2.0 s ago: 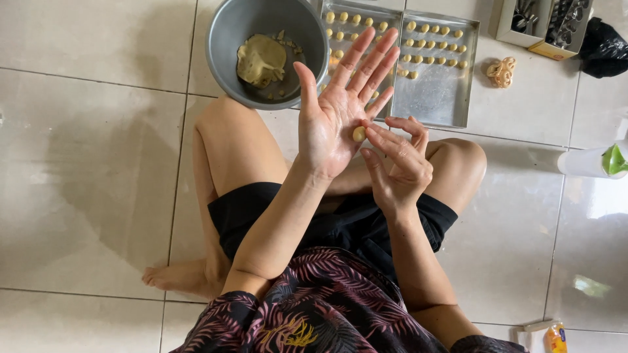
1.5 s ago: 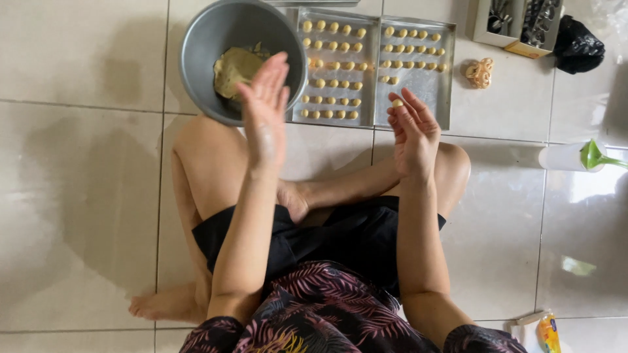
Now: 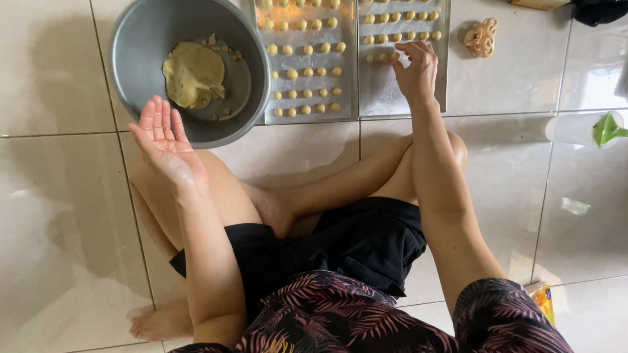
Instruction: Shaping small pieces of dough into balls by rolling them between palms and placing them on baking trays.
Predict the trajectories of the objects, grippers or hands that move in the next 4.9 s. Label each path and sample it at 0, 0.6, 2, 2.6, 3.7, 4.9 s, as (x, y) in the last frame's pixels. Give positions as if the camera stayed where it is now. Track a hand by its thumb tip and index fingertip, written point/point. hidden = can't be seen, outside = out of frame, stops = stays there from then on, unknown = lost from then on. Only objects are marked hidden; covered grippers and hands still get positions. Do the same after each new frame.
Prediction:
small yellow dough ball: hidden hidden (265, 87) hidden (357, 209) (352, 214)
left hand: (128, 131)/(154, 103) (177, 93)/(157, 69) (226, 63)/(239, 37) (338, 199)/(338, 191) (369, 222)/(352, 209) (352, 225)/(354, 207)
right hand: (396, 63)/(395, 46) (394, 46)/(400, 23) (278, 78)/(269, 81) (336, 186)/(352, 180) (360, 205)/(373, 210) (361, 207)/(365, 207)

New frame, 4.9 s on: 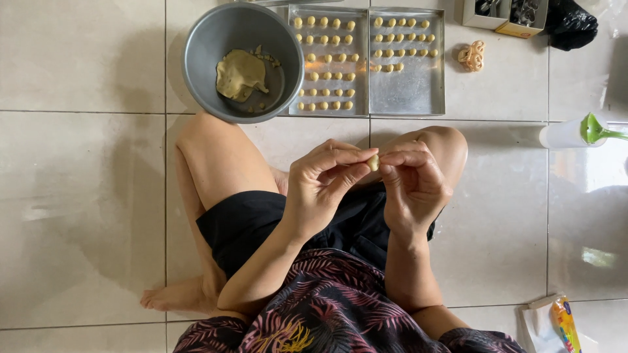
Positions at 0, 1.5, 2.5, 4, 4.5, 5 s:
small yellow dough ball: (373, 162) hidden hidden (348, 157) (336, 162) (339, 152)
left hand: (373, 166)/(375, 151) (271, 102)/(348, 68) (294, 99)/(369, 75) (289, 100)/(358, 75) (293, 98)/(363, 76) (294, 98)/(365, 76)
right hand: (380, 160)/(383, 161) (340, 190)/(327, 148) (328, 165)/(326, 160) (335, 165)/(344, 156) (332, 170)/(332, 161) (346, 159)/(348, 139)

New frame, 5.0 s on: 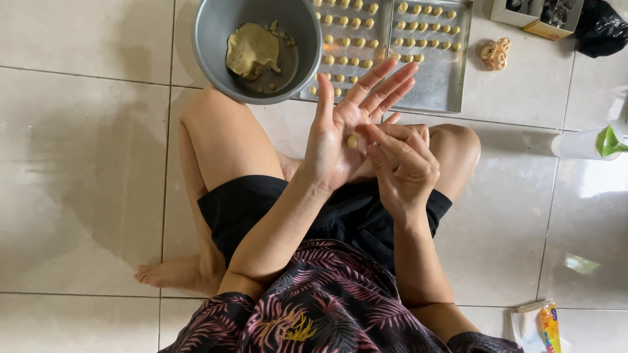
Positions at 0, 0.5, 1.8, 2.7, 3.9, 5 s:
small yellow dough ball: (353, 141) (348, 151) hidden (436, 55) stops
left hand: (316, 80)/(395, 62) (303, 78)/(382, 55) (235, 89)/(286, 63) (249, 73)/(245, 54) (263, 57)/(271, 53) (403, 145)/(407, 135)
right hand: (363, 150)/(369, 129) (344, 164)/(353, 156) (449, 68)/(454, 61) (435, 67)/(442, 43) (277, 61)/(273, 60) (389, 143)/(401, 135)

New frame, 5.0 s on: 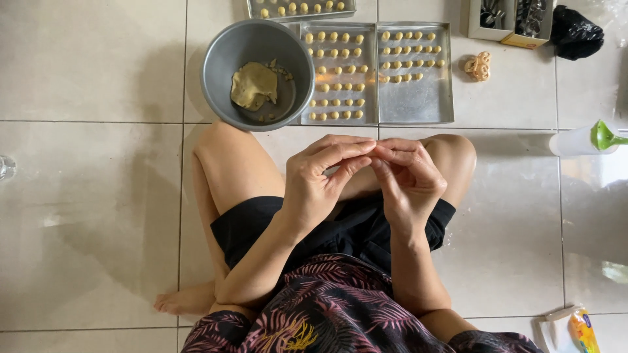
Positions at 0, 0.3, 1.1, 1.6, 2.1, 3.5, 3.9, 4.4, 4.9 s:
small yellow dough ball: hidden (378, 150) (377, 164) (372, 172) (377, 166) (374, 161) (368, 158) (371, 160) (365, 157)
left hand: (373, 156)/(374, 147) (371, 153)/(373, 150) (377, 168)/(376, 154) (370, 178)/(362, 165) (373, 164)/(370, 151) (371, 163)/(372, 151) (365, 157)/(367, 148) (367, 158)/(370, 150) (363, 157)/(362, 154)
right hand: (366, 157)/(376, 149) (375, 155)/(388, 154) (380, 168)/(384, 150) (375, 181)/(377, 163) (375, 172)/(384, 163) (377, 159)/(379, 157) (369, 163)/(375, 155) (379, 162)/(384, 158) (356, 160)/(375, 137)

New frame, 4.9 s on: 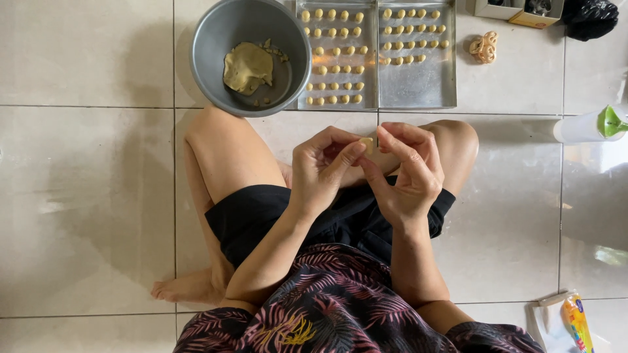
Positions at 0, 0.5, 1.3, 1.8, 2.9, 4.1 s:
small yellow dough ball: (367, 145) (369, 144) (340, 144) hidden hidden (327, 148)
left hand: (365, 145)/(363, 142) (363, 140)/(365, 134) (330, 95)/(362, 65) (277, 101)/(347, 59) (281, 130)/(336, 76) (281, 88)/(353, 66)
right hand: (357, 149)/(378, 124) (374, 146)/(374, 139) (343, 161)/(350, 132) (291, 216)/(273, 106) (301, 158)/(319, 63) (372, 149)/(374, 137)

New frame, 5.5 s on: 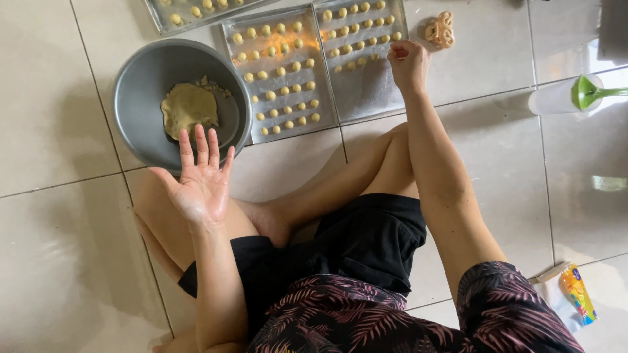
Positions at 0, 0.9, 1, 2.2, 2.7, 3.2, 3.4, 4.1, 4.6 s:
small yellow dough ball: (396, 52) (393, 36) (393, 36) hidden (383, 51) (382, 53) (374, 47) stops
left hand: (152, 169)/(185, 132) (219, 147)/(202, 127) (238, 144)/(234, 129) (355, 64)/(360, 64) (352, 66)/(360, 55) (317, 69)/(322, 55) (218, 87)/(219, 72) (176, 96)/(182, 94) (187, 94)/(192, 94)
right hand: (391, 54)/(391, 46) (423, 58)/(428, 41) (423, 57)/(427, 42) (375, 67)/(371, 53) (376, 58)/(379, 44) (386, 57)/(380, 50) (385, 50)/(388, 25) (208, 101)/(197, 99) (202, 108)/(202, 107)

